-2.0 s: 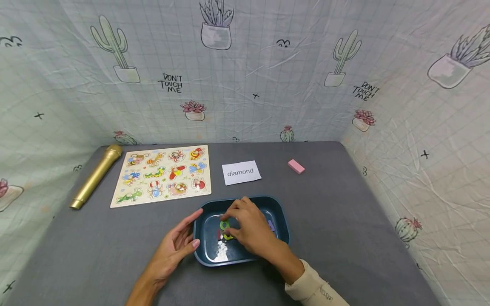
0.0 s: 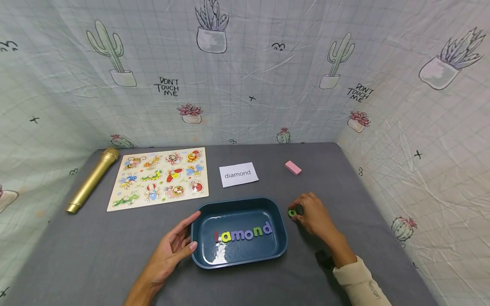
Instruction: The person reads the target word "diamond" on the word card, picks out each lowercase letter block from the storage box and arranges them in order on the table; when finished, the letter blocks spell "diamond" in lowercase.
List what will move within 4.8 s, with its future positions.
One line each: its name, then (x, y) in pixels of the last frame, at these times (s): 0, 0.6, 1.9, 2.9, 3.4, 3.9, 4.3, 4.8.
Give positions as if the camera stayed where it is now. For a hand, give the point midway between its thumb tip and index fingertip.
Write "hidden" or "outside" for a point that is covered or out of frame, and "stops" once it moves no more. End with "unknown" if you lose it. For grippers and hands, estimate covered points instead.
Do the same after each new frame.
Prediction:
red letter i: (216, 236) (216, 236) (216, 236) (216, 238) (217, 235) (229, 225) (247, 216) (274, 209)
right hand: (290, 215) (291, 209) (218, 231) (213, 238) (214, 235) (226, 227) (244, 219) (273, 211)

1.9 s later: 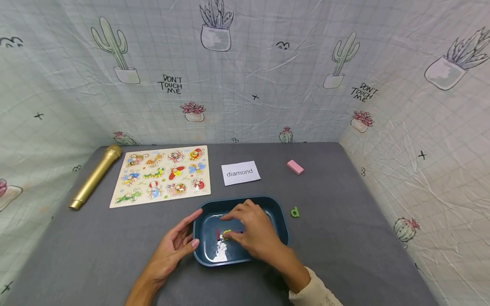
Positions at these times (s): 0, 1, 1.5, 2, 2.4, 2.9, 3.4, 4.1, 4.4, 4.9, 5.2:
red letter i: (218, 235) (218, 236) (219, 233) (231, 223) (249, 215) (277, 208) (300, 206) (303, 212) stops
right hand: (220, 230) (215, 236) (216, 233) (228, 226) (246, 217) (275, 210) (300, 207) (303, 213) (302, 213) (293, 205) (272, 211)

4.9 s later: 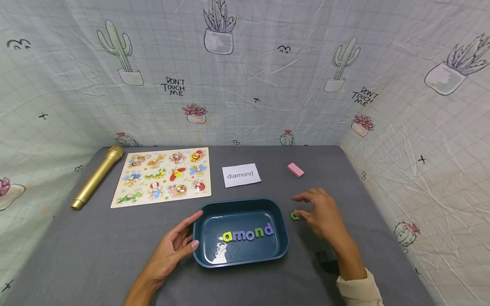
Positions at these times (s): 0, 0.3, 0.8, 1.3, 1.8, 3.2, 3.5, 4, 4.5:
yellow letter a: (227, 236) (227, 236) (227, 236) (227, 236) (228, 236) (265, 213) (278, 209) (301, 206) (313, 211)
right hand: (293, 207) (272, 213) (239, 228) (223, 234) (223, 237) (262, 215) (276, 211) (300, 208) (311, 213)

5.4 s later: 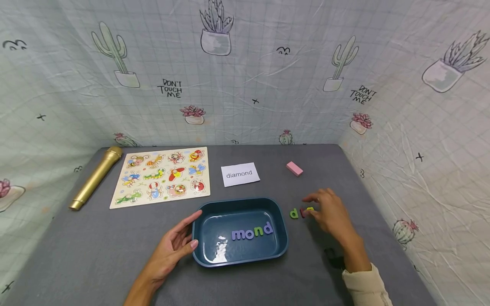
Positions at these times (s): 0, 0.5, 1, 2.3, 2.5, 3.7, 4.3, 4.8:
purple letter m: (238, 235) (238, 235) (238, 235) (238, 235) (238, 235) (236, 226) (246, 217) (263, 208)
right hand: (304, 208) (275, 211) (251, 222) (234, 233) (234, 234) (232, 228) (242, 220) (260, 210)

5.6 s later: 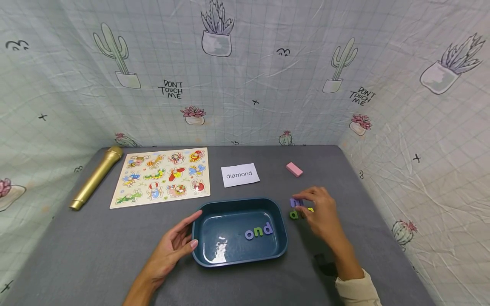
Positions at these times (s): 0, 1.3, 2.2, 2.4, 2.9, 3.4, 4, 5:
purple letter m: (297, 202) (322, 211) stops
right hand: (294, 204) (321, 213) (319, 208) (314, 205) (290, 207) (263, 221) (244, 231) (244, 236)

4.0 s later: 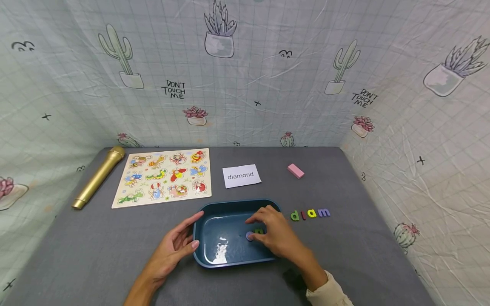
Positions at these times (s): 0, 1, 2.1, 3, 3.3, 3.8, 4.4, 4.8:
purple letter o: (250, 235) (249, 234) (271, 215) (313, 207) (328, 206) (340, 209) (336, 212) hidden
right hand: (246, 232) (245, 237) (270, 217) (311, 208) (326, 208) (338, 211) (335, 213) (329, 206)

